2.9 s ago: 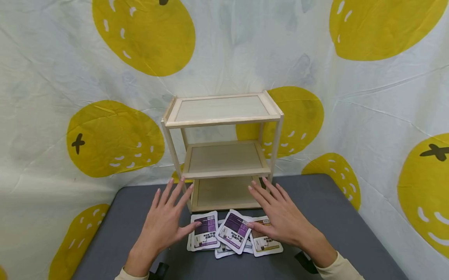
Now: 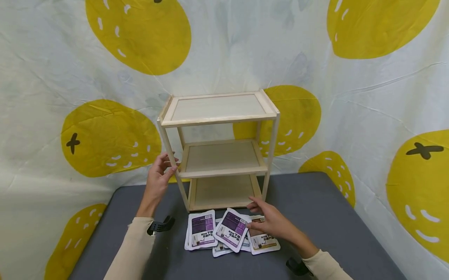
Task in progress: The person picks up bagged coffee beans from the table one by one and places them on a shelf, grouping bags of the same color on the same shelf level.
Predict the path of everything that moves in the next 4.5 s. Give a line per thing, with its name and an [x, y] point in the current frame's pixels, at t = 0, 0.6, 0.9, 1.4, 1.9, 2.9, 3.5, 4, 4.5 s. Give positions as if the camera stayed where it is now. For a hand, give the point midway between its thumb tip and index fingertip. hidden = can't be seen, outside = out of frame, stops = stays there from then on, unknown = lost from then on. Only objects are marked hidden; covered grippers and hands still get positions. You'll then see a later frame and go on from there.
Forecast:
purple and white coffee bag: [232, 229] [232, 229] [232, 229] [232, 230] [232, 229] [236, 239] [234, 233] [237, 221] [235, 212]
right hand: [252, 212] [247, 215] [244, 219] [240, 222] [237, 223] [241, 227] [241, 223] [243, 212] [243, 205]

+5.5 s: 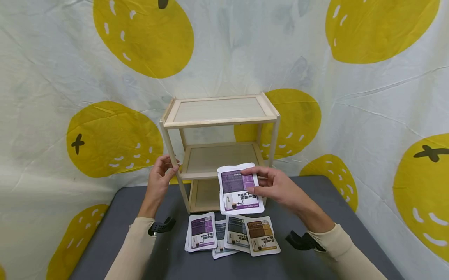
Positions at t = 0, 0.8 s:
purple and white coffee bag: [240, 189] [245, 156]
right hand: [250, 182] [259, 151]

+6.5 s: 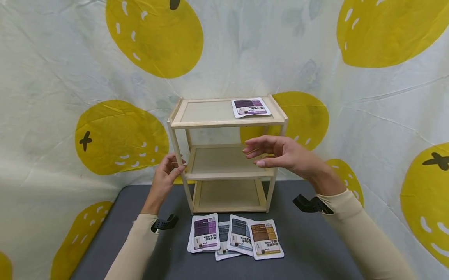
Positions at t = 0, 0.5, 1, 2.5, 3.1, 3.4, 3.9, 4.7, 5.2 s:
right hand: [257, 155] [241, 180] [229, 192] [215, 218] [211, 225] [211, 227] [213, 225] [217, 226] [219, 224]

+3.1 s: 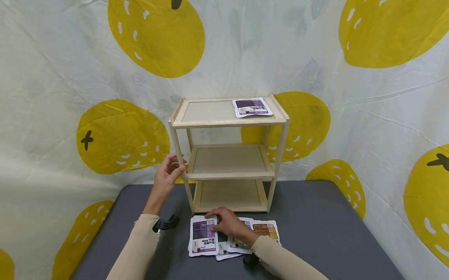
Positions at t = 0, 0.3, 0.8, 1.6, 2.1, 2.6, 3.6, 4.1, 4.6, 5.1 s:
purple and white coffee bag: [204, 235] [205, 234] [208, 232] [213, 231] [215, 229] [218, 225] [220, 216] [221, 206] [221, 195] [221, 184]
right hand: [212, 225] [212, 226] [214, 225] [218, 225] [220, 224] [224, 221] [227, 211] [229, 200] [229, 190] [230, 178]

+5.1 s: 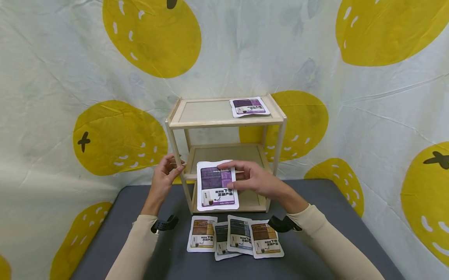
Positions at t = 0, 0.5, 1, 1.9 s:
purple and white coffee bag: [217, 185] [217, 176] [217, 161] [215, 127]
right hand: [228, 178] [229, 166] [229, 152] [228, 119]

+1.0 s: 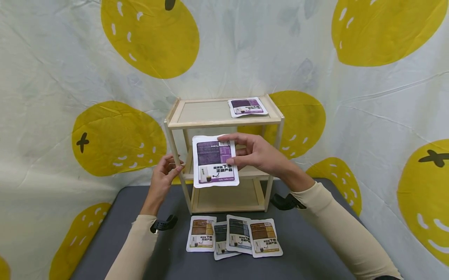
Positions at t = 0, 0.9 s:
purple and white coffee bag: [215, 161] [214, 127]
right hand: [228, 151] [227, 119]

